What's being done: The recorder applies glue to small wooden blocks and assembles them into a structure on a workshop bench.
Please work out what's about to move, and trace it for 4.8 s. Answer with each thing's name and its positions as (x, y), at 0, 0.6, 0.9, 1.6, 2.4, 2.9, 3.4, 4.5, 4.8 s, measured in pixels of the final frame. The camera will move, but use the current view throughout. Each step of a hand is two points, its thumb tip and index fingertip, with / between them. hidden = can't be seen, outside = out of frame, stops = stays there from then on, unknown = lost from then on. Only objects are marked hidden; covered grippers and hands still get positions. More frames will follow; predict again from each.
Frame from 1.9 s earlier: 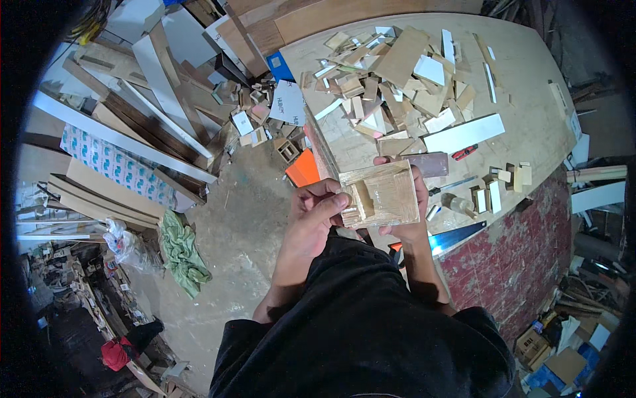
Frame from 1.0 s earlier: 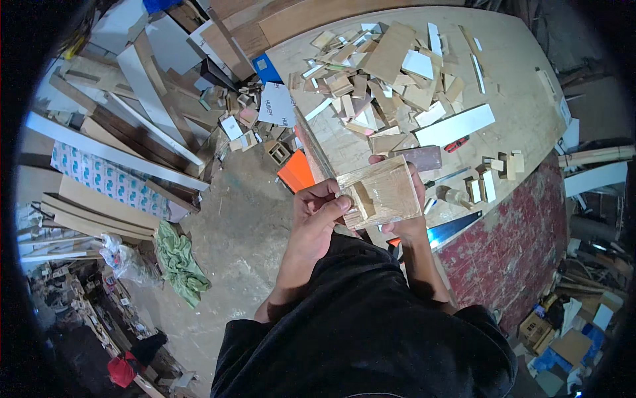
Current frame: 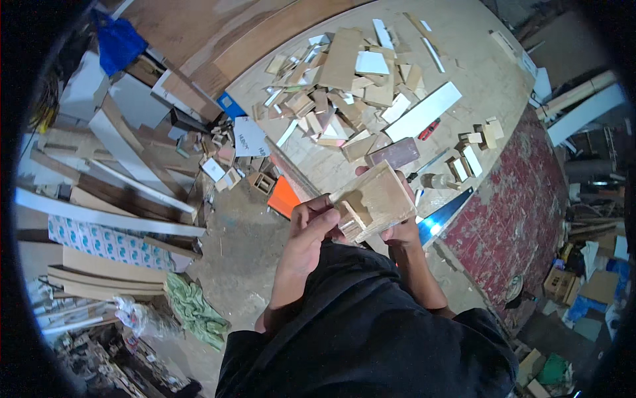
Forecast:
plywood panel with glued wooden blocks: (373, 201) (432, 202) (449, 207) (458, 207) (446, 207) (431, 218) (408, 244) (423, 226) (425, 228)
left hand: (331, 212)/(339, 199) (409, 223)/(406, 195) (428, 223)/(428, 198) (437, 224)/(439, 197) (420, 210)/(420, 196) (403, 205)/(413, 198) (388, 237)/(393, 221) (415, 241)/(409, 192) (417, 242)/(415, 194)
right hand: (385, 240)/(377, 167) (433, 222)/(438, 201) (450, 224)/(454, 205) (458, 224)/(462, 205) (443, 231)/(460, 214) (426, 248)/(446, 221) (448, 237)/(401, 235) (427, 264)/(430, 223) (426, 266)/(431, 225)

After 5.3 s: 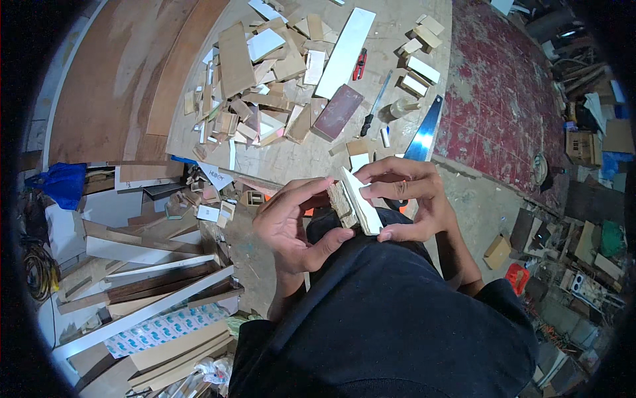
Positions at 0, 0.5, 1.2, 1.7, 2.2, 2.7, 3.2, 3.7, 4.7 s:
plywood panel with glued wooden blocks: (355, 202) (355, 204) (349, 182) (339, 186) (338, 193) (354, 202) (371, 204) (317, 205) (316, 206)
small white-faced plywood piece: hidden hidden hidden hidden hidden hidden hidden (391, 167) (372, 186)
left hand: (349, 230)/(324, 177) (349, 229)/(327, 177) (331, 197)/(317, 158) (322, 194)/(313, 163) (326, 201)/(314, 168) (341, 200)/(321, 166) (358, 198)/(354, 175) (302, 189)/(307, 184) (311, 207)/(299, 188)
right hand: (383, 238)/(365, 192) (381, 239)/(366, 194) (371, 215)/(361, 176) (361, 218)/(348, 179) (360, 220)/(349, 185) (375, 215)/(357, 184) (408, 203)/(367, 200) (404, 169)/(394, 173) (384, 182)/(385, 175)

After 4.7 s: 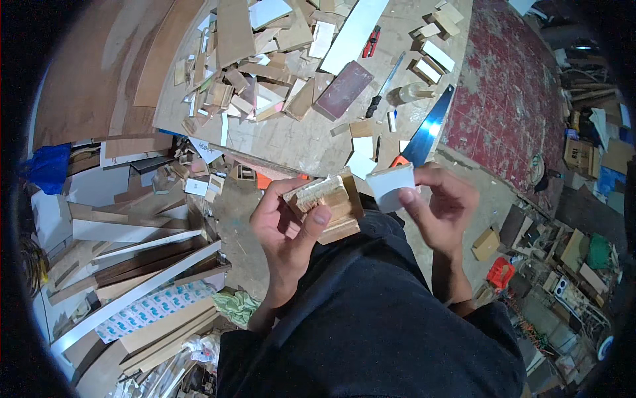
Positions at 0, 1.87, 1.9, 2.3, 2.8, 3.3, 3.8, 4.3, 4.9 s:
plywood panel with glued wooden blocks: (328, 206) (366, 214) (366, 214) (367, 215) (371, 207) (377, 200) (392, 209) (388, 215) (391, 216)
small white-faced plywood piece: (391, 186) (432, 197) (431, 199) (422, 209) (423, 207) (432, 203) (456, 187) (418, 196) (433, 198)
left hand: (323, 209)/(306, 182) (373, 239)/(335, 198) (375, 239)/(336, 199) (380, 240)/(339, 199) (374, 230)/(337, 190) (379, 224)/(338, 181) (406, 226)/(378, 186) (409, 223)/(384, 191) (411, 223)/(388, 192)
right hand: (405, 184)/(407, 175) (434, 206)/(451, 183) (432, 209)/(450, 187) (421, 214)/(440, 198) (425, 218)/(445, 199) (429, 214)/(452, 193) (468, 188)/(484, 167) (435, 204)/(439, 177) (454, 206)/(460, 183)

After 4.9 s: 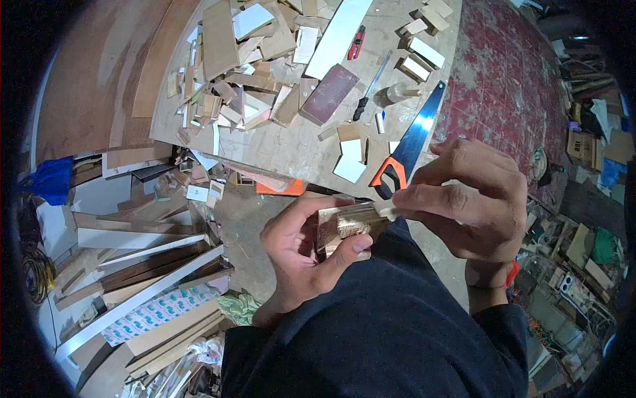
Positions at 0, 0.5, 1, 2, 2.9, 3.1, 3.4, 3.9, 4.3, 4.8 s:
plywood panel with glued wooden blocks: (347, 227) (346, 226) (350, 225) (351, 227) (354, 230) (354, 229) (360, 227) (356, 222) (348, 196) (350, 206)
small white-faced plywood piece: (383, 210) (380, 211) (395, 209) (395, 204) (396, 208) (415, 203) (394, 194) (450, 173) (423, 184) (390, 167)
left hand: (367, 235)/(345, 203) (366, 234)/(345, 200) (368, 233)/(348, 199) (366, 234)/(347, 203) (366, 236)/(347, 202) (363, 232)/(346, 199) (369, 227)/(353, 196) (360, 221)/(344, 191) (315, 176)/(324, 164) (322, 185)/(322, 171)
right hand: (410, 217)/(411, 194) (412, 222)/(404, 200) (422, 211)/(416, 192) (418, 205)/(415, 183) (421, 206)/(418, 187) (433, 214)/(432, 190) (418, 200)/(413, 180) (456, 179)/(453, 154) (431, 186)/(438, 168) (407, 166)/(410, 148)

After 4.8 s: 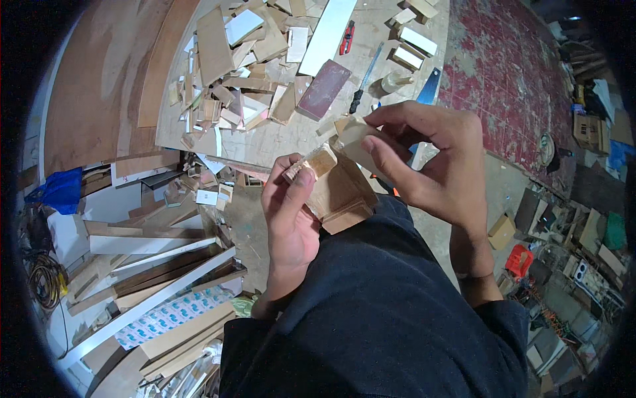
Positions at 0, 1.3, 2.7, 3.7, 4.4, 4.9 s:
small white-faced plywood piece: (364, 144) (368, 155) (364, 156) (395, 162) (366, 172) (363, 166)
left hand: (302, 170)/(303, 157) (312, 181)/(296, 164) (301, 180)/(293, 159) (299, 185)/(292, 163) (310, 194)/(294, 172) (309, 185)/(298, 167)
right hand: (380, 141)/(382, 123) (375, 163)/(373, 141) (380, 162)/(382, 139) (408, 155)/(395, 155) (366, 175)/(385, 168) unknown

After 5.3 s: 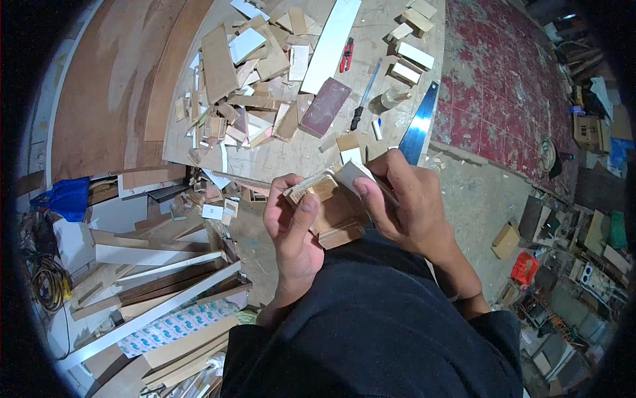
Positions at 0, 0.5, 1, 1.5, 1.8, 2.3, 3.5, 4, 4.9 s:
plywood panel with glued wooden blocks: (329, 207) (334, 204) (335, 195) (339, 196) (340, 193) (353, 185) (338, 166) (352, 157) (361, 148)
small white-faced plywood piece: (356, 179) (358, 168) (407, 135) (400, 147) (399, 145) (395, 139) (395, 139) hidden hidden
left hand: (309, 197)/(300, 179) (309, 189)/(305, 173) (315, 176)/(317, 170) (287, 176)/(331, 169) (292, 174)/(336, 163) (315, 175)/(334, 160) (334, 196)/(328, 160) (347, 186)/(342, 150) (354, 170)/(351, 141)
right hand: (358, 184)/(376, 175) (363, 175)/(377, 167) (411, 138)/(414, 136) (396, 135)/(396, 139) (397, 136)/(398, 139) (368, 173)/(366, 176) (384, 159)/(371, 137) (383, 153)/(376, 133) (387, 142)/(379, 126)

